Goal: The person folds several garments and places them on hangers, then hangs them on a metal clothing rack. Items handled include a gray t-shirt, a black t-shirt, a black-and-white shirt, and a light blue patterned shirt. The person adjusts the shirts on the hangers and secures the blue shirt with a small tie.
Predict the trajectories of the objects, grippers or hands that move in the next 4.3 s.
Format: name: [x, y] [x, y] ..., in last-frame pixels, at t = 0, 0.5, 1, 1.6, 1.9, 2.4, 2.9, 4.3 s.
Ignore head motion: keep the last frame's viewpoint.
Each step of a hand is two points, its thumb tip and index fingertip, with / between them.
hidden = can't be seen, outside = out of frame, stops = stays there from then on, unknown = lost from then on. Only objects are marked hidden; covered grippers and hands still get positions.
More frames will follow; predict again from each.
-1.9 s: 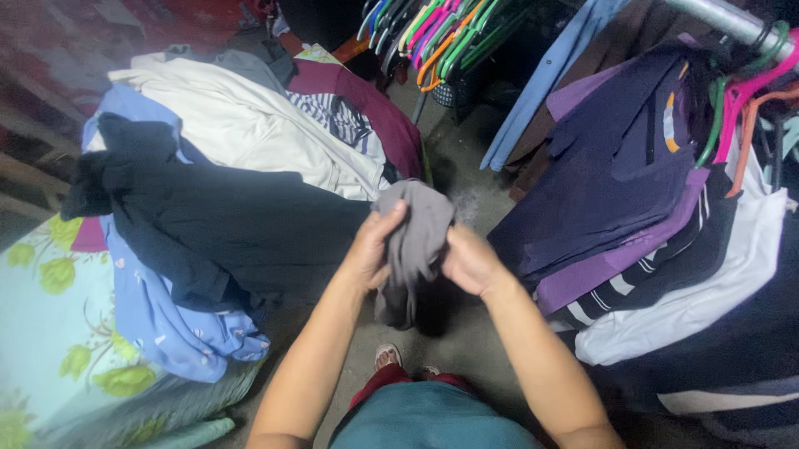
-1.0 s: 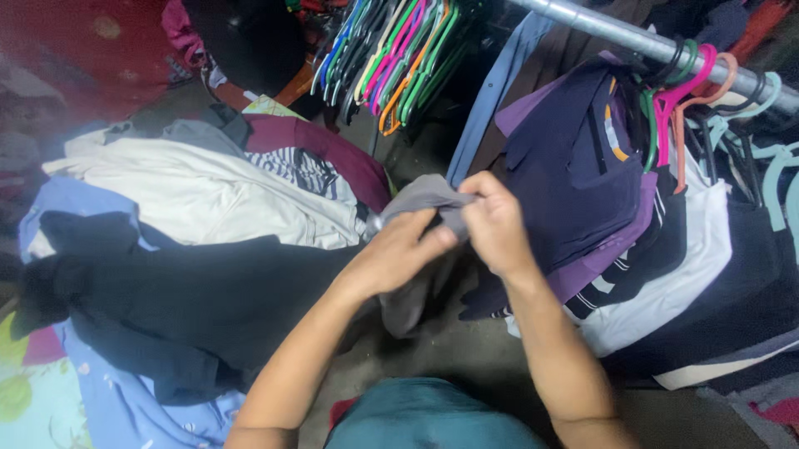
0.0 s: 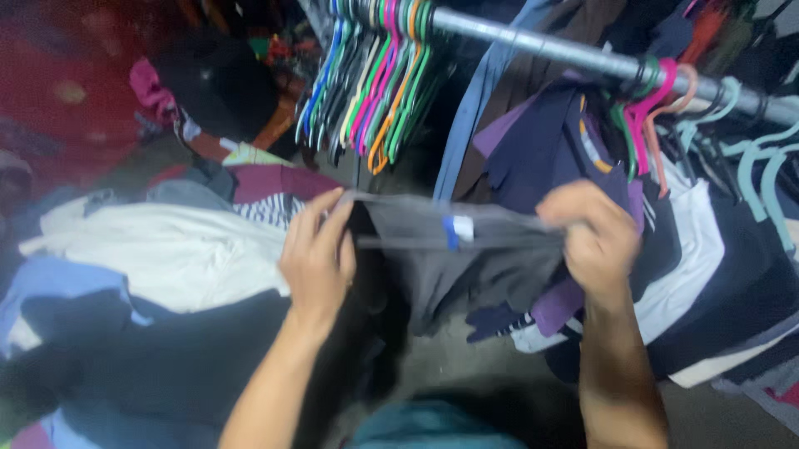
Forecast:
gray t-shirt: [456, 259] [448, 269] [414, 225] [466, 232] [488, 246] [474, 257] [457, 264] [432, 274]
black plastic hanger: hidden hidden [444, 80] [502, 88] [580, 152] [545, 229] [524, 190] [453, 222]
left hand: [341, 233]/[347, 208] [362, 236]/[354, 199] [365, 238]/[353, 202] [405, 225]/[410, 185] [434, 200]/[449, 159] [471, 218]/[502, 190] [491, 188]/[448, 186] [439, 229]/[405, 222]
right hand: [575, 231]/[557, 219] [469, 155]/[468, 159] [413, 114]/[420, 121] [522, 144]/[513, 148] [658, 198]/[649, 193] [622, 255]/[614, 246] [553, 239]/[554, 237] [484, 262]/[483, 239]

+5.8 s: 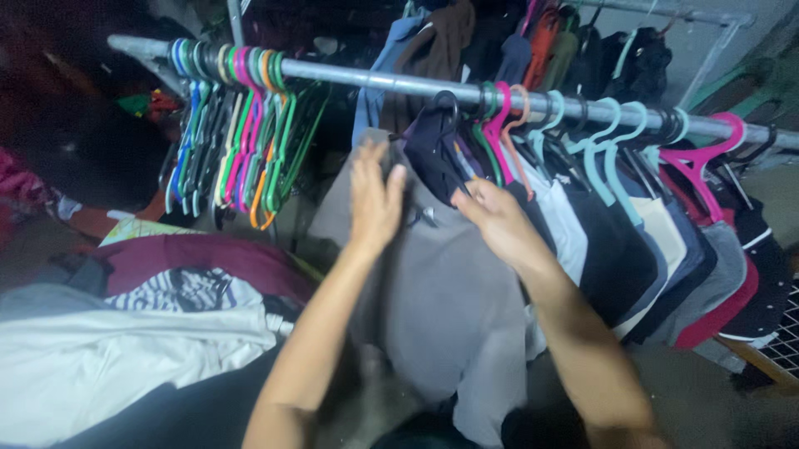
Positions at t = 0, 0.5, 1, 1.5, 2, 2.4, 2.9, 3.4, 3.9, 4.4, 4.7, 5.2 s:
gray t-shirt: [437, 287] [422, 195] [423, 214] [431, 203] stops
black plastic hanger: [437, 147] [464, 133] [464, 133] hidden hidden hidden hidden hidden hidden hidden hidden hidden
black t-shirt with graphic print: [162, 418] [162, 418] [162, 418] [162, 418] [162, 418] [162, 418] outside outside [116, 383] [92, 416] outside outside
left hand: [401, 169]/[380, 142] [469, 214]/[443, 196] [493, 261]/[471, 241] [352, 273]/[341, 262] outside outside outside outside [169, 409]/[145, 398] [226, 399]/[215, 403] [89, 437]/[97, 429] [155, 435]/[91, 409]
right hand: [455, 196]/[455, 203] [463, 163]/[457, 172] [470, 203]/[478, 164] [346, 254]/[337, 235] [151, 412]/[126, 402] [101, 435]/[81, 391] [118, 405]/[115, 399] [201, 256]/[195, 248] [273, 362]/[277, 355] [211, 313]/[209, 316] [212, 416]/[187, 392] [198, 332]/[201, 328]

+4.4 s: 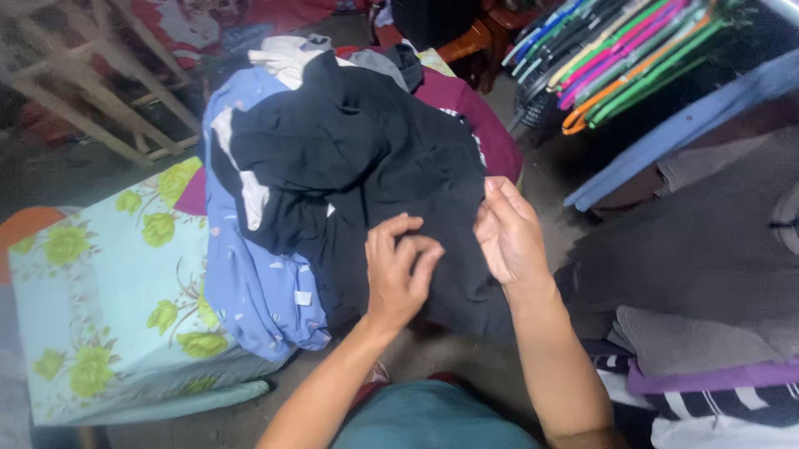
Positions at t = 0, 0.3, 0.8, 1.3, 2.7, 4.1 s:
black t-shirt with graphic print: [381, 181] [373, 188] [373, 188] [371, 184] [569, 344] [547, 366]
left hand: [436, 252]/[428, 247] [356, 189]/[361, 188] [388, 229]/[384, 176] [404, 220]/[379, 179] [547, 250]/[550, 212] [561, 307]/[561, 295]
right hand: [487, 182]/[482, 183] [426, 256]/[429, 224] [479, 190]/[481, 189] [424, 203]/[434, 142] [598, 335]/[602, 288] [622, 269]/[635, 262]

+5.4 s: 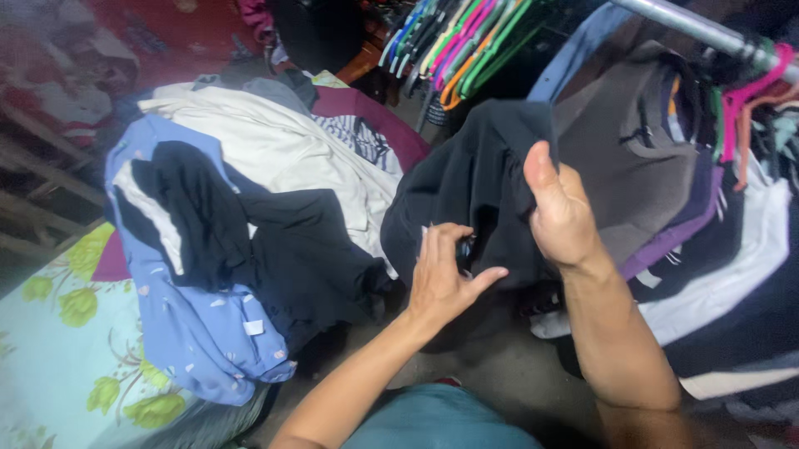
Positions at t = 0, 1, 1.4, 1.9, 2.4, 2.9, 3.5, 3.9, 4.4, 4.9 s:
black t-shirt with graphic print: [474, 212] [521, 208] [527, 208] [507, 220] [459, 250] [467, 243] [483, 253] [466, 283] [457, 261] [485, 263]
left hand: [505, 271]/[466, 226] [508, 277]/[518, 297] [477, 259]/[489, 273] [418, 210]/[424, 190] [392, 178]/[456, 148] [461, 236]/[450, 186] [499, 252]/[482, 256] [479, 191]/[498, 192] [468, 239]/[446, 193] [453, 223]/[475, 223]
right hand: [544, 147]/[497, 131] [629, 134]/[569, 119] [648, 131]/[592, 104] [679, 150]/[625, 127] [589, 218]/[583, 191] [506, 205]/[487, 201] [496, 163]/[491, 164] [502, 211]/[505, 187] [500, 214]/[492, 201] [522, 188]/[514, 188]

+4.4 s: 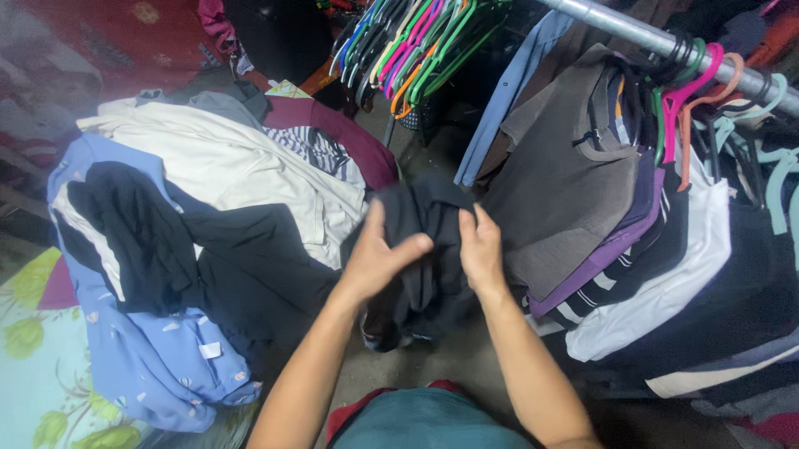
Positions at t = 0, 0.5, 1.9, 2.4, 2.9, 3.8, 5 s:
black t-shirt with graphic print: [422, 262] [450, 262] [413, 241] [419, 234] [413, 248] [455, 284] [409, 215]
left hand: [427, 239]/[404, 195] [413, 225]/[437, 223] [320, 193]/[331, 186] [339, 198]/[340, 188] [395, 193]/[383, 201] [364, 230]/[367, 229] [330, 175]/[334, 143]
right hand: [462, 211]/[455, 199] [480, 184]/[473, 185] [567, 177]/[571, 168] [567, 150]/[567, 137] [461, 215]/[481, 202] [490, 237]/[476, 217] [446, 67]/[451, 77]

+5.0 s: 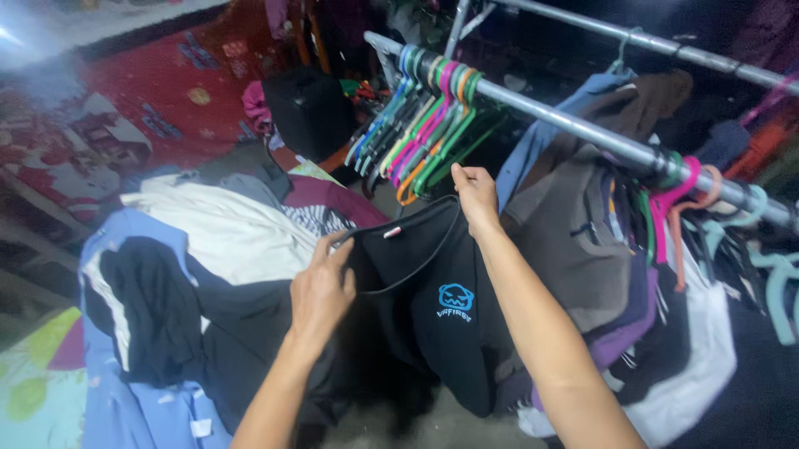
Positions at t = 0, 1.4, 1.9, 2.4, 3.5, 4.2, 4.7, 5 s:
black t-shirt with graphic print: [418, 306] [465, 314] [445, 320] [411, 307] [395, 317] [408, 323] [439, 347] [441, 355]
green plastic hanger: [456, 147] [523, 183] [570, 210] [576, 325] [493, 288] [436, 271] [462, 281] [476, 286]
left hand: [346, 270]/[351, 240] [429, 281]/[448, 245] [429, 268]/[449, 238] [422, 255]/[444, 228] [476, 242]/[458, 239] [414, 237]/[404, 233] [455, 250]/[442, 249] [479, 253]/[459, 249]
right hand: [454, 167]/[458, 174] [550, 226]/[545, 231] [638, 289]/[630, 287] [727, 400]/[715, 408] [420, 358]/[440, 327] [504, 327]/[516, 323] [524, 290]/[538, 265] [506, 299]/[508, 295]

